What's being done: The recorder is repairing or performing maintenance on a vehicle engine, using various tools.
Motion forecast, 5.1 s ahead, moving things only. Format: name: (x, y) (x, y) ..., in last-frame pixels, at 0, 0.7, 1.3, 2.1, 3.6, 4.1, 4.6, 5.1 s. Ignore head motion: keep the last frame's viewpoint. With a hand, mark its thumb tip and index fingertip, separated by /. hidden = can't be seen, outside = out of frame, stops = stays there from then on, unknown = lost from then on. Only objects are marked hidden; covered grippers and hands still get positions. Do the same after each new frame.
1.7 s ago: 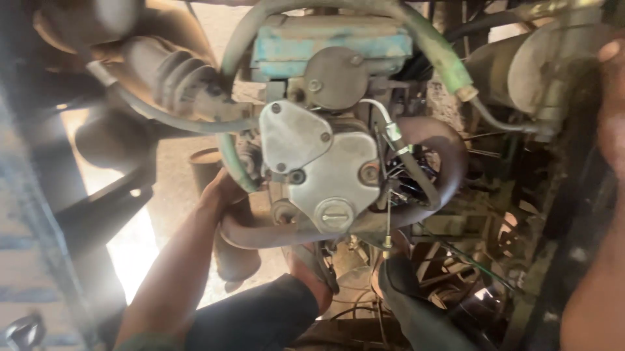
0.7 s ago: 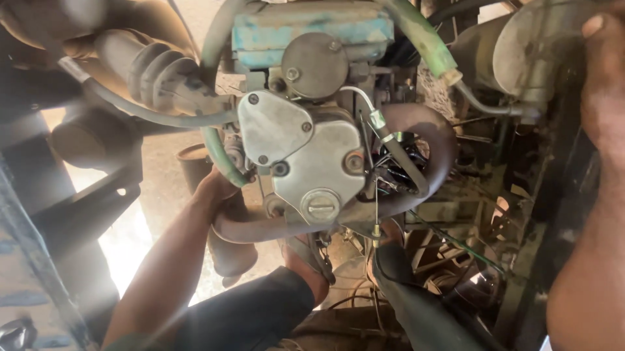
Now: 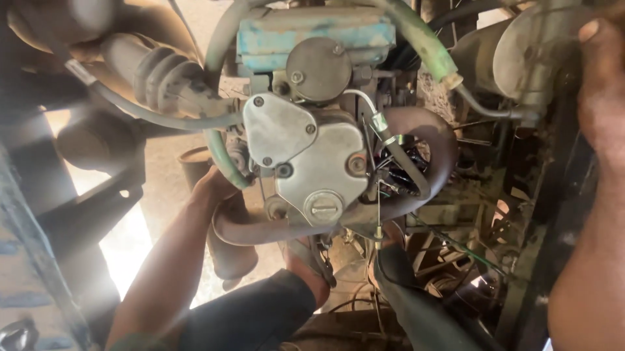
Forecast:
small metal engine lever: (377, 74) (377, 74) (352, 87) hidden hidden hidden hidden hidden
left hand: (256, 177)/(257, 162) (248, 157)/(249, 162) (251, 212)/(234, 199) (247, 211)/(227, 202) (244, 209)/(225, 201) (246, 206)/(228, 199) (248, 204)/(230, 195) (248, 202)/(233, 194)
right hand: (600, 53)/(587, 53) (577, 49)/(570, 42) (344, 107)/(347, 92) (502, 158)/(520, 150) (499, 159)/(509, 159) (500, 151)/(510, 151) (508, 147)/(517, 148) (510, 144)/(520, 147)

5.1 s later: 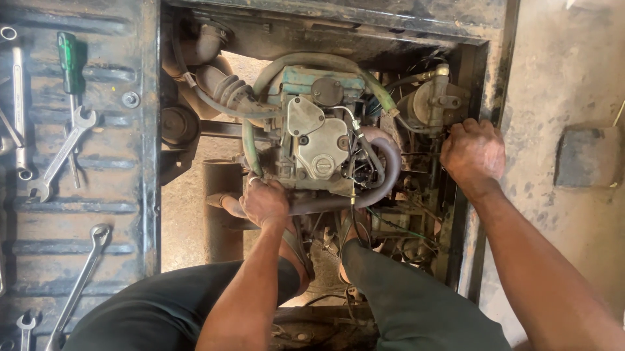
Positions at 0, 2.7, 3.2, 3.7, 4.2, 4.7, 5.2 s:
left hand: (268, 180)/(255, 175) outside/(344, 349) (355, 285)/(350, 282) (355, 283)/(351, 280) (356, 285)/(352, 281) (357, 289)/(354, 282) (363, 289)/(360, 280)
right hand: (453, 136)/(459, 139) (480, 112)/(485, 113) (481, 117)/(485, 119) (483, 123)/(487, 122) (483, 127)/(488, 127) stops

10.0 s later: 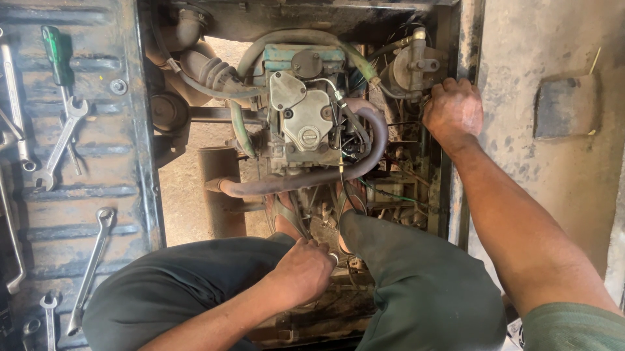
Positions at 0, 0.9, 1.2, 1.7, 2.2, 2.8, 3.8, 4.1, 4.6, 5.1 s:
left hand: (323, 275)/(321, 267) (321, 276)/(321, 267) (322, 277)/(322, 267) (322, 275)/(321, 268) (328, 281)/(322, 268) (322, 272)/(321, 264) (324, 266)/(321, 262) (326, 262)/(322, 256) outside outside
right hand: (434, 99)/(440, 99) (434, 98)/(439, 100) (433, 98)/(439, 99) (433, 98)/(438, 98) (432, 97)/(438, 96) (432, 94)/(437, 93) (434, 85)/(438, 85) (436, 80)/(441, 80) (411, 55)/(407, 54) (465, 124)/(478, 101)

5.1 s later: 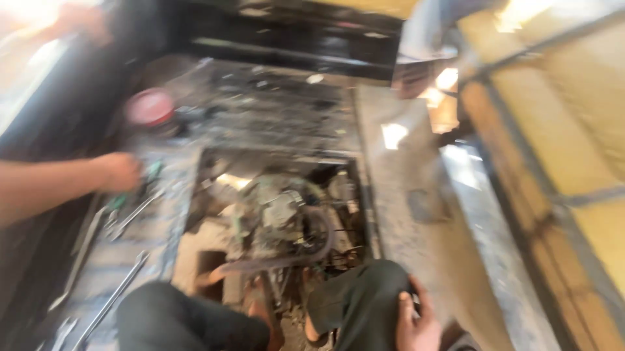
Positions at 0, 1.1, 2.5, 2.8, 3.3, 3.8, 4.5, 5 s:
right hand: (405, 293)/(414, 278) (445, 329)/(445, 315) (311, 186)/(313, 181) (316, 188)/(318, 180) (385, 183)/(385, 180) (387, 183)/(389, 186) (385, 183)/(386, 183) (342, 218)/(346, 213)

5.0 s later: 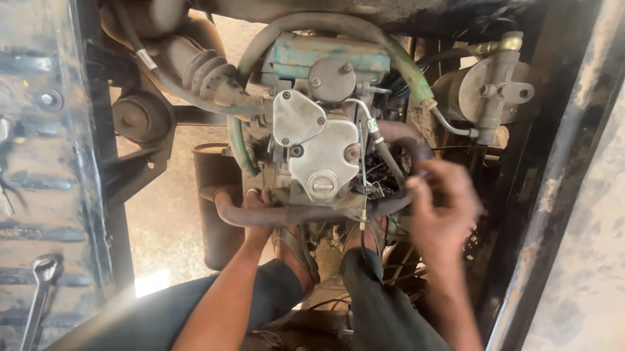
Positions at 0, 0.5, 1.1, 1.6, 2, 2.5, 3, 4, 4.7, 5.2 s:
left hand: (265, 191)/(259, 194) (263, 188)/(258, 192) (263, 188)/(262, 195) (264, 190)/(264, 193) (265, 185)/(263, 192) (261, 190)/(265, 191) (263, 192)/(266, 194) (262, 190)/(264, 193) (288, 213)/(284, 214) (290, 317)/(278, 279)
right hand: (412, 174)/(422, 164) (416, 181)/(420, 168) (416, 176)/(416, 169) (421, 163)/(423, 155) (423, 158)/(427, 153) (427, 159)/(430, 157) (427, 159)/(430, 156) (432, 164)/(435, 157) (362, 107)/(366, 97) (367, 98)/(367, 97)

